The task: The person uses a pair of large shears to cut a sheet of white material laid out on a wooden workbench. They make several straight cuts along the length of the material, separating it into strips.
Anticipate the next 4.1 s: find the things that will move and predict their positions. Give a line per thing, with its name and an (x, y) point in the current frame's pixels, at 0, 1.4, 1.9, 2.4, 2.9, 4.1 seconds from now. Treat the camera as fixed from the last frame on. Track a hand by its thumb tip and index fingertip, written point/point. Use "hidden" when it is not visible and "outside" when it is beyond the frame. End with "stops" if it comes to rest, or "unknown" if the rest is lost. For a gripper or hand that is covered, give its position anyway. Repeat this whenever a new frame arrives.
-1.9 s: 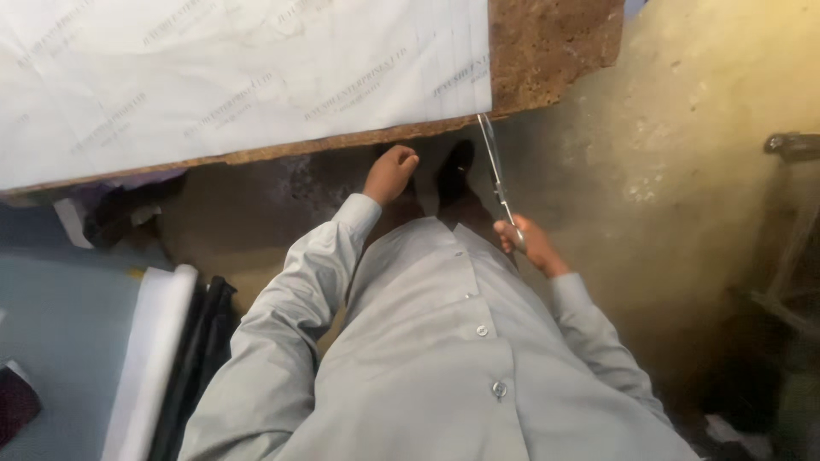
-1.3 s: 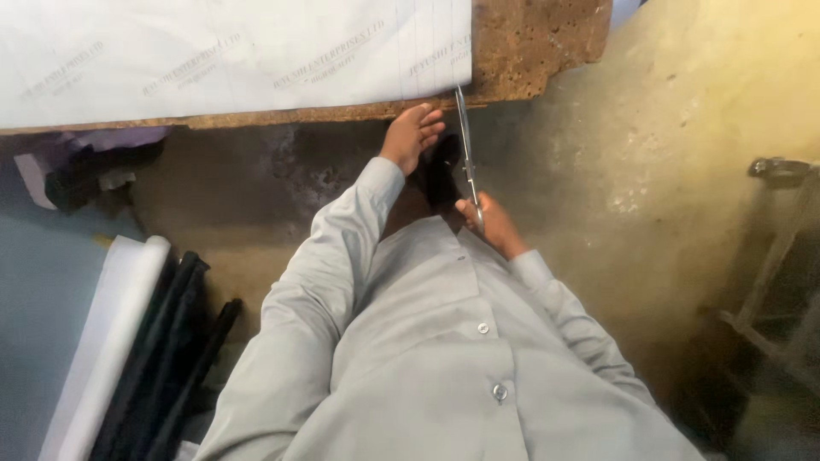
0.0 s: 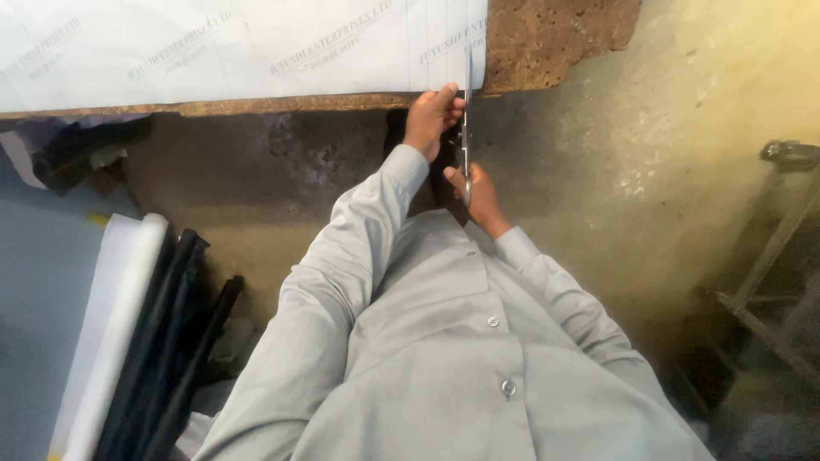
large metal shears: (465, 138) (465, 110) (466, 103) (465, 71) (464, 48) (462, 15)
left hand: (455, 84)/(455, 99) (447, 86)/(437, 111) (446, 87)/(435, 111) (445, 85)/(438, 112) (445, 86)/(438, 108) (442, 87)/(442, 117)
right hand: (447, 170)/(458, 180) (445, 138)/(459, 153) (442, 137)/(457, 152) (438, 101)/(455, 122) (439, 69)/(456, 93) (435, 36)/(459, 60)

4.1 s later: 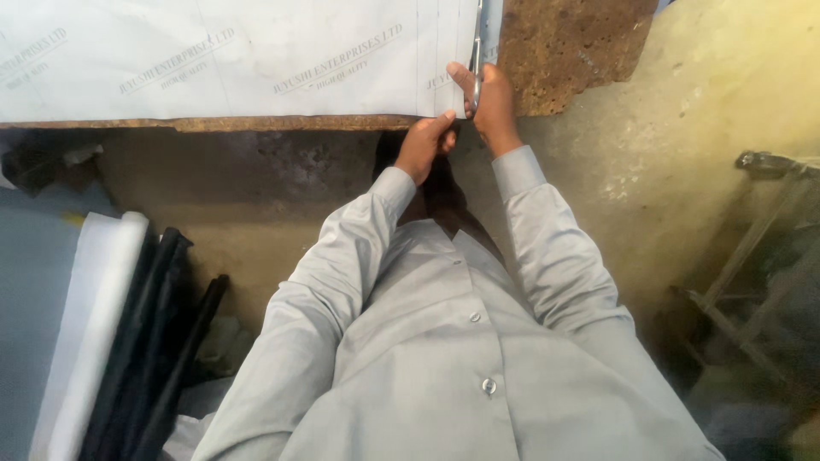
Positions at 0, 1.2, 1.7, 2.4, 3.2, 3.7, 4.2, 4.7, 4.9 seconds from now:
large metal shears: (477, 45) outside outside outside outside outside outside outside outside
white printed sheet: (237, 60) (230, 22) (221, 14) outside outside outside outside outside outside
left hand: (452, 113)/(451, 142) (478, 129)/(487, 90) (474, 127)/(490, 93) (469, 127)/(498, 85) (475, 114)/(497, 84) (472, 116)/(497, 84) (477, 119)/(498, 83) (478, 119)/(498, 85) (474, 124)/(497, 86)
right hand: (448, 64)/(471, 89) (453, 30)/(481, 65) (453, 9)/(488, 39) outside outside outside outside outside outside

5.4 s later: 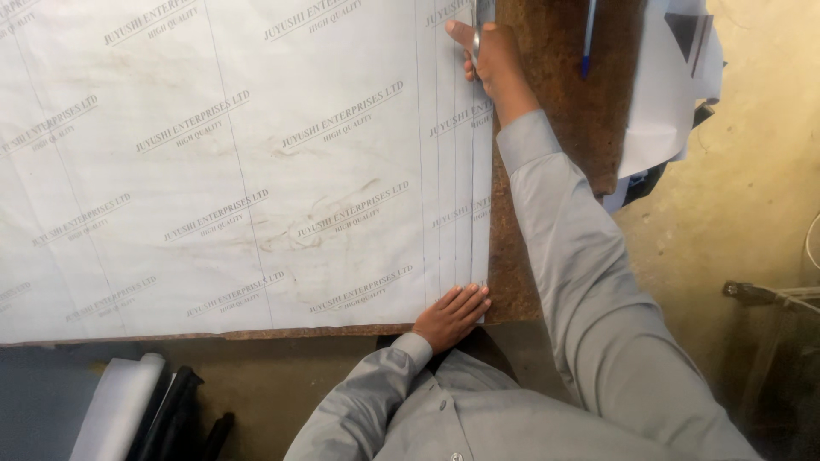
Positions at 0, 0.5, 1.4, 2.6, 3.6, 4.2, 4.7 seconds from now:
large metal shears: (477, 28) (478, 14) (486, 282) (469, 366) (457, 353) (468, 369) (461, 346)
white printed sheet: (237, 166) (236, 163) (236, 250) (279, 287) (269, 291) (281, 302) (278, 302)
left hand: (477, 323)/(490, 300) (477, 324)/(491, 300) (437, 313)/(439, 298) (431, 320)/(437, 306) (417, 317)/(420, 315) (450, 316)/(450, 332) (455, 320)/(455, 336)
right hand: (446, 24)/(469, 46) (453, 9)/(466, 20) (472, 324)/(479, 325) (456, 404)/(455, 400) (446, 395)/(448, 391) (459, 413)/(460, 411) (449, 380)/(454, 381)

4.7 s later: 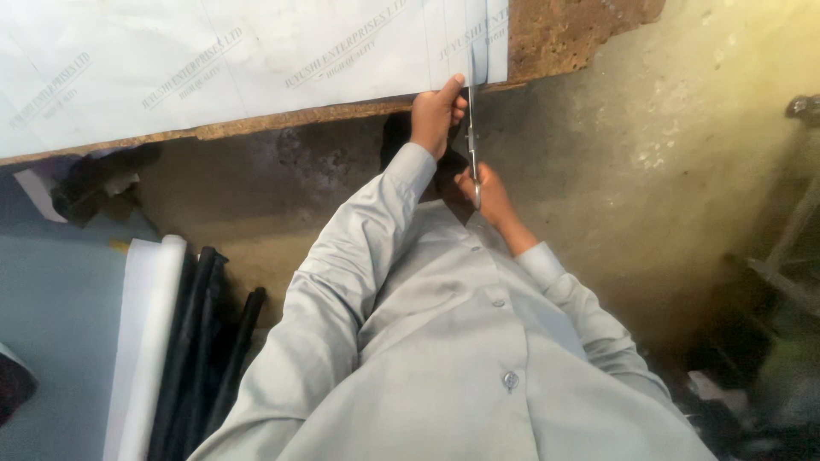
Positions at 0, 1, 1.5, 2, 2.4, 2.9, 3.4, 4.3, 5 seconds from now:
large metal shears: (471, 136) (472, 132) (470, 104) (470, 102) (470, 79) (471, 68) (471, 72) (470, 24) outside
white printed sheet: (231, 64) (234, 58) (231, 55) (232, 51) (229, 49) (221, 41) (213, 32) (210, 25) (194, 4)
left hand: (460, 77)/(461, 101) (452, 74)/(457, 105) (450, 78)/(449, 105) (450, 77)/(448, 103) (449, 79)/(444, 110) (452, 81)/(444, 112) (448, 79)/(437, 109) (451, 78)/(442, 102) (445, 80)/(431, 102)
right hand: (458, 178)/(464, 180) (456, 171)/(465, 181) (451, 140)/(465, 150) (454, 138)/(465, 150) (446, 113)/(463, 125) (446, 105)/(461, 119) (445, 110)/(463, 125) (443, 61)/(464, 83) (436, 8)/(479, 33)

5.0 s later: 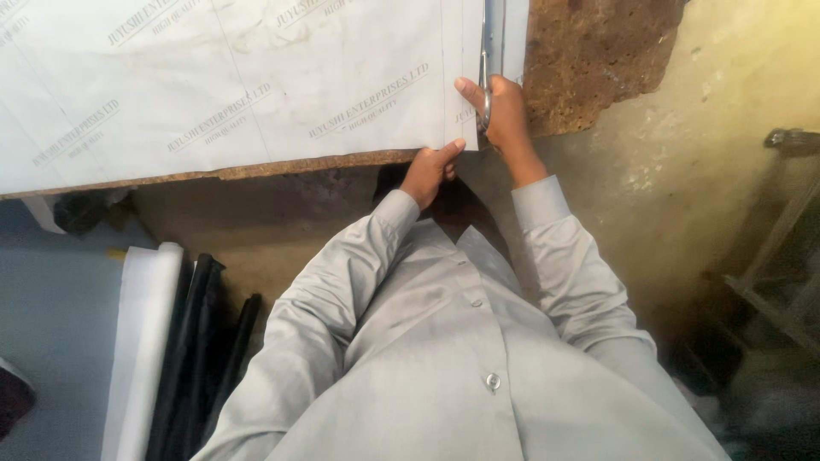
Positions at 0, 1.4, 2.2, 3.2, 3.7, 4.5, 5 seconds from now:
large metal shears: (486, 61) outside outside outside outside outside outside
white printed sheet: (237, 85) (209, 36) outside stops
left hand: (462, 141)/(448, 160) (461, 141)/(444, 167) (449, 112)/(448, 106) (494, 97)/(498, 50) stops
right hand: (456, 79)/(495, 102) outside/(495, 13) outside/(482, 32) outside outside outside outside

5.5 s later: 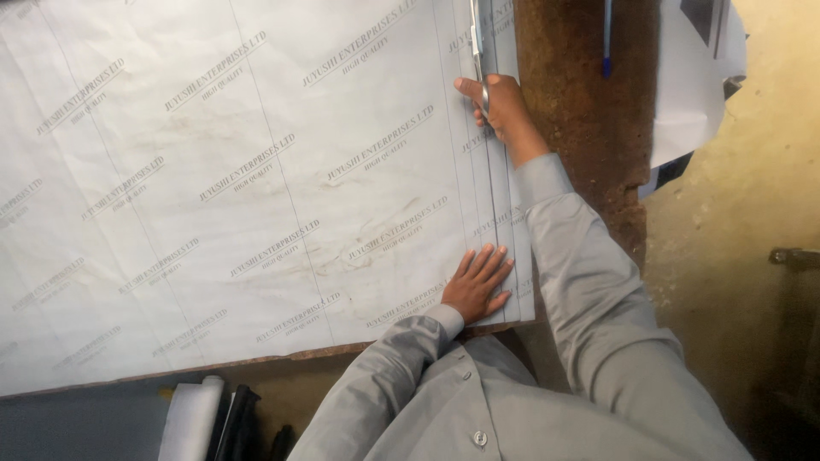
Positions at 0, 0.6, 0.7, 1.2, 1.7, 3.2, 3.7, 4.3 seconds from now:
large metal shears: (477, 44) (473, 11) (475, 2) outside (485, 144) (516, 384) (502, 354) (499, 347)
white printed sheet: (241, 182) (241, 182) (241, 182) (241, 182) (241, 182) (317, 327) stops
left hand: (509, 294)/(513, 260) (509, 293)/(512, 262) (508, 295)/(512, 262) (509, 295)/(512, 261) (507, 289)/(507, 261) (466, 326)/(469, 317) (472, 322)/(470, 313) (476, 326)/(474, 328)
right hand: (455, 80)/(477, 94) (451, 52)/(469, 65) (451, 41)/(468, 53) (457, 42)/(470, 54) (475, 185)/(485, 192) (515, 422)/(515, 423) (496, 389)/(501, 389) (490, 379)/(495, 382)

